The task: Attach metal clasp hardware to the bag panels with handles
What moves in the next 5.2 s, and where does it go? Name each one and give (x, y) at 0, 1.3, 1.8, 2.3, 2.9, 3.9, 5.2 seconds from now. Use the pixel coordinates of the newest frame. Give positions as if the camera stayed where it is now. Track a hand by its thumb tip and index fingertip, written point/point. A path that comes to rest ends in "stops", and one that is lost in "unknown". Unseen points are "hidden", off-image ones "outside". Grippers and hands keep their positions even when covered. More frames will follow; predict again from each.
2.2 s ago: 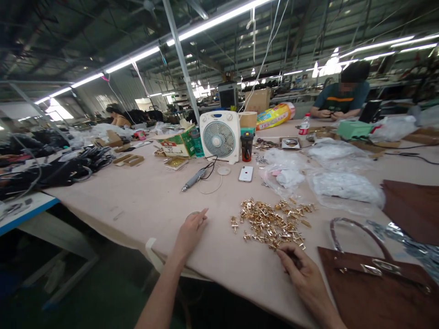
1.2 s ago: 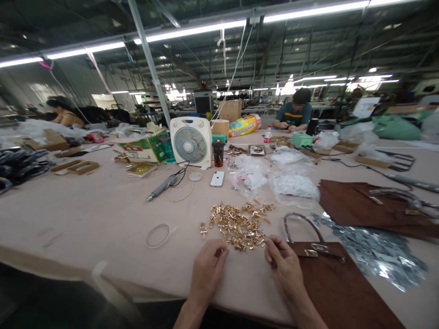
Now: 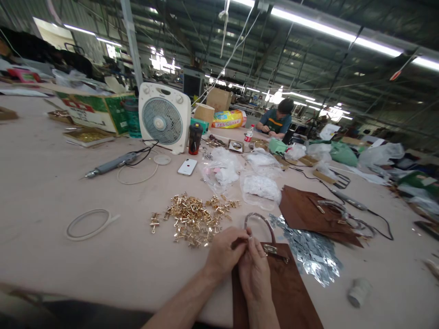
gold metal clasp: (248, 238) (244, 242) (247, 249) (253, 251) (257, 246) (250, 245) (253, 247)
left hand: (244, 242)/(251, 240) (242, 252)/(251, 238) (253, 265)/(252, 235) (258, 267)/(258, 243) (257, 254)/(258, 239) (252, 240)/(254, 238) (257, 248)/(257, 244)
right hand: (252, 240)/(248, 232) (246, 246)/(244, 242) (250, 250)/(248, 249) (259, 250)/(258, 257) (263, 243)/(258, 246) (254, 249)/(253, 242) (259, 253)/(256, 257)

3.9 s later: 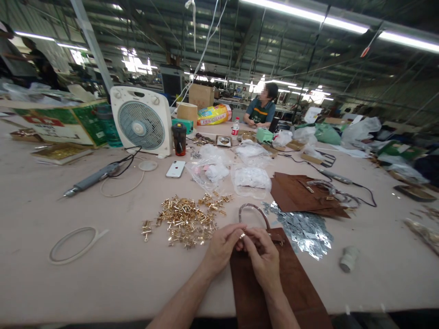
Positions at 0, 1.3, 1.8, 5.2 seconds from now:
brown bag panel with handle: (274, 283) (274, 283) (274, 283) (271, 305)
gold metal clasp: (243, 236) (245, 237) (249, 239) (271, 239)
left hand: (243, 230)/(247, 228) (248, 237)/(249, 234) (248, 239)/(250, 234) unknown
right hand: (246, 238)/(245, 232) (251, 242)/(249, 246) (255, 240)/(250, 238) (269, 242)/(269, 236)

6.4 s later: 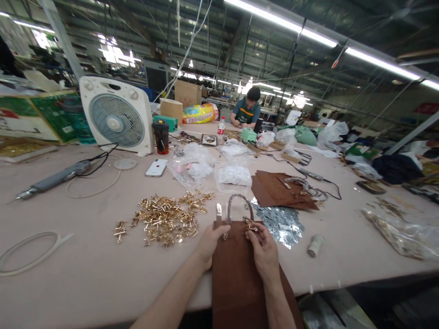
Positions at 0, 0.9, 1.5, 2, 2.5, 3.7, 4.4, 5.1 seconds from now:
brown bag panel with handle: (244, 279) (244, 276) (250, 226) (240, 268) (242, 281) (240, 282) (238, 272) (255, 262)
right hand: (250, 232)/(251, 226) (251, 234)/(248, 227) (247, 234)/(242, 226) (252, 238)/(243, 229) (250, 238)/(243, 229) (249, 240)/(240, 229) (239, 253)/(238, 233) unknown

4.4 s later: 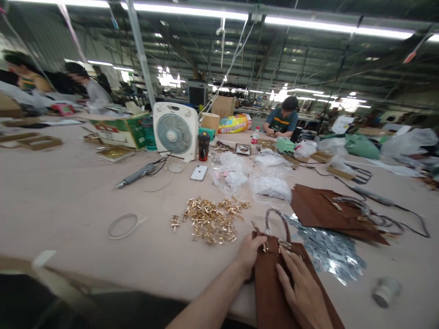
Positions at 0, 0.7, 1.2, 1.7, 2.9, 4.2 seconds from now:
brown bag panel with handle: (281, 288) (319, 275) (296, 285) (275, 286) (273, 293) (277, 284)
left hand: (269, 238)/(271, 238) (309, 296)/(310, 248) (262, 242)/(256, 213) (251, 244)/(251, 224) (265, 245)/(269, 235) (269, 280)/(266, 262)

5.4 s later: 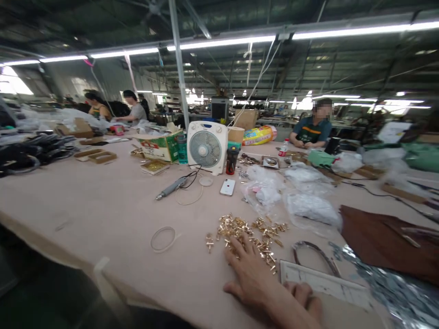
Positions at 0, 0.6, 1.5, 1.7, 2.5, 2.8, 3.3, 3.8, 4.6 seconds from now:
brown bag panel with handle: hidden (345, 325) outside outside outside outside outside outside outside
small silver backing plate: hidden hidden (345, 250) (339, 250) (339, 250) (338, 250) (349, 250) (338, 281) (336, 284)
right hand: (226, 291)/(224, 251) (220, 291)/(219, 264) (347, 251)/(344, 252) (341, 255)/(341, 256) (340, 256)/(338, 257) (335, 255)/(337, 257) (357, 248)/(356, 246) (343, 265)/(341, 265) (347, 284)/(341, 282)

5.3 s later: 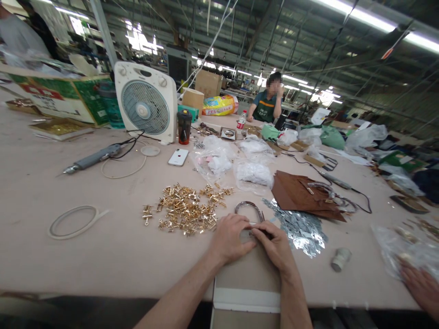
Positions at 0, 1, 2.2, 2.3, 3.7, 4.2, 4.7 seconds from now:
left hand: (254, 244)/(254, 228) (254, 243)/(254, 230) (234, 231)/(231, 215) (235, 231)/(232, 217) (235, 231)/(237, 226) (237, 234)/(237, 232) (229, 230)/(231, 228)
right hand: (255, 231)/(252, 230) (257, 231)/(253, 231) (264, 230)/(259, 224) (264, 230)/(258, 224) (242, 237)/(242, 219) (240, 237)/(241, 220) (236, 236)/(236, 219)

